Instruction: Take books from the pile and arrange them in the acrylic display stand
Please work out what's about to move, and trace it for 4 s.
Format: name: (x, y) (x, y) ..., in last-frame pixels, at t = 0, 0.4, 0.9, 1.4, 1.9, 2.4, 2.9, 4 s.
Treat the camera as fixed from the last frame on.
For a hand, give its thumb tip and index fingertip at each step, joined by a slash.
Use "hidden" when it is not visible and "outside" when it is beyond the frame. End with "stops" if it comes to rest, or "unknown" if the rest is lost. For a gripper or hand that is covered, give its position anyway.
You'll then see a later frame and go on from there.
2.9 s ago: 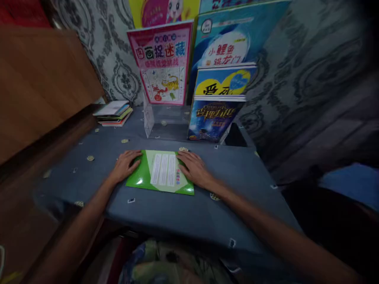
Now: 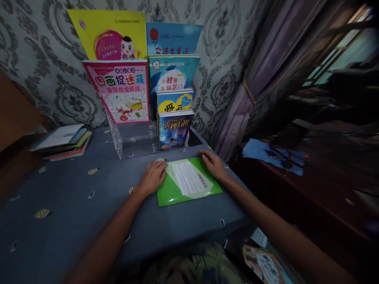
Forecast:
left hand: (164, 171)/(169, 167) (147, 164)/(156, 158) (149, 165)/(156, 159) (152, 164)/(158, 161) (183, 166)/(185, 166) (214, 186)/(217, 183) (211, 203)/(215, 190) (159, 161)/(162, 160)
right hand: (202, 156)/(197, 154) (201, 158)/(195, 155) (158, 183)/(153, 175) (185, 169)/(178, 168) (202, 156)/(197, 158) (204, 155)/(197, 156) (203, 157)/(196, 158) (163, 173)/(157, 171)

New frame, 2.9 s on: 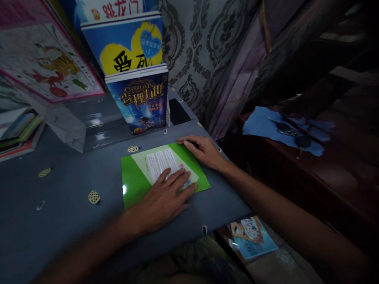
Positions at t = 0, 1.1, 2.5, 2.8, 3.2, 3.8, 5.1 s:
green picture puzzle book: (162, 175) (160, 174) (163, 180) (163, 179) (164, 180) (163, 177) (172, 226)
left hand: (190, 204)/(197, 185) (121, 154)/(130, 150) (140, 171)/(141, 161) (140, 171)/(141, 162) (139, 171)/(137, 159) (138, 171)/(137, 159) (143, 262)/(148, 227)
right hand: (183, 142)/(176, 142) (131, 168)/(125, 164) (153, 156)/(147, 155) (145, 160)/(138, 151) (161, 147)/(155, 143) (160, 147)/(153, 144) (210, 234)/(189, 216)

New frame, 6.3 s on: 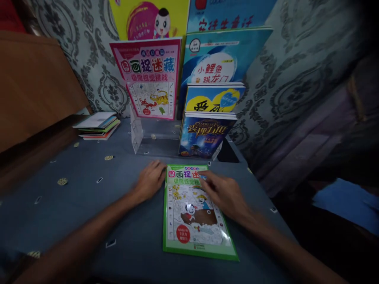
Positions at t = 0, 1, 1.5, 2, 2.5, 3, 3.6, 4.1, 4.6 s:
green picture puzzle book: (193, 205) (193, 205) (191, 207) (193, 206) (194, 204) (180, 199) (181, 201) (184, 206) (184, 208)
left hand: (164, 172)/(167, 172) (170, 178)/(170, 172) (198, 177)/(200, 172) (225, 223)/(225, 211) (233, 276)/(232, 239) (209, 264)/(207, 255) (171, 172)/(175, 169) (170, 175)/(174, 172) (169, 175)/(172, 170)
right hand: (200, 179)/(195, 175) (204, 168)/(196, 163) (207, 164)/(199, 158) (207, 164)/(199, 160) (205, 168)/(197, 164) (206, 184)/(197, 177) (151, 248)/(142, 229) (182, 258)/(166, 241) (191, 188)/(189, 175)

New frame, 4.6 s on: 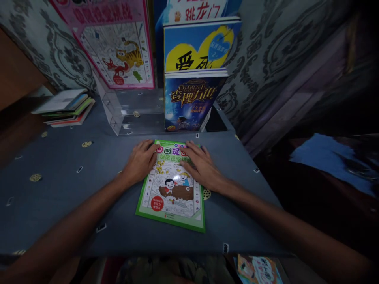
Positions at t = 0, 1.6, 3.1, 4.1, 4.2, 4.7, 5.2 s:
green picture puzzle book: (174, 181) (166, 174) (153, 180) (155, 179) (155, 179) (154, 180) (153, 182)
left hand: (156, 152)/(160, 147) (147, 139)/(147, 139) (152, 138)/(156, 134) (179, 176)/(174, 179) (179, 177)/(175, 179) (174, 170)/(171, 170) (152, 152)/(154, 144)
right hand: (180, 162)/(177, 150) (183, 144)/(174, 147) (190, 143)/(184, 142) (196, 137)/(190, 138) (197, 137)/(190, 138) (188, 151)/(182, 151) (177, 168)/(178, 160)

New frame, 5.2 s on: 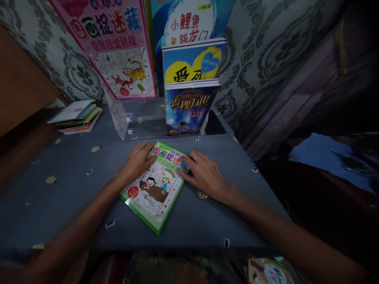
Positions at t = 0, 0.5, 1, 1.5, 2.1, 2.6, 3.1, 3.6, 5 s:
green picture puzzle book: (157, 183) (158, 186) (159, 176) (152, 177) (151, 166) (156, 168) (146, 150) (132, 140) (131, 152)
left hand: (155, 155)/(157, 148) (150, 148)/(145, 152) (145, 143)/(140, 148) (131, 135)/(135, 140) (131, 161)/(132, 148) (138, 181)/(134, 160) (131, 158)/(127, 142) (120, 145)/(120, 141) (122, 149)/(123, 141)
right hand: (179, 169)/(180, 162) (176, 177)/(172, 164) (176, 164)/(175, 153) (163, 158)/(163, 157) (176, 159)/(169, 154) (175, 174)/(174, 161) (164, 160)/(161, 158) (157, 152)/(144, 141) (152, 157)/(152, 162)

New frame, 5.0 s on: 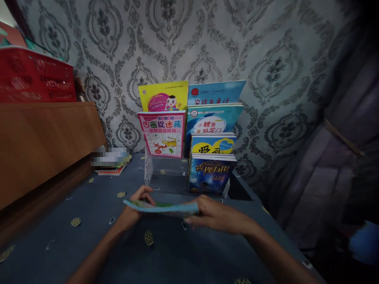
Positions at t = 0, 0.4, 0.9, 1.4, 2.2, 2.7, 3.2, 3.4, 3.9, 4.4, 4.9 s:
green picture puzzle book: (163, 209) (168, 193) (162, 160) (162, 127) (163, 126) (165, 127) (164, 129) (164, 130) (165, 134) stops
left hand: (155, 204)/(153, 194) (150, 192)/(149, 192) (142, 161)/(142, 164) (142, 133)/(144, 131) (145, 132)/(147, 129) (148, 133)/(150, 131) (147, 134)/(149, 132) (147, 134)/(149, 132) (147, 137)/(146, 138) (146, 139)/(146, 134) (147, 136)/(147, 139)
right hand: (184, 220)/(183, 226) (185, 196)/(189, 210) (180, 164)/(180, 173) (183, 128)/(177, 128) (183, 126)/(177, 124) (182, 126)/(178, 124) (184, 128)/(180, 130) (186, 127)/(183, 130) (186, 129)/(183, 133) (186, 126)/(180, 127) (183, 128)/(179, 129)

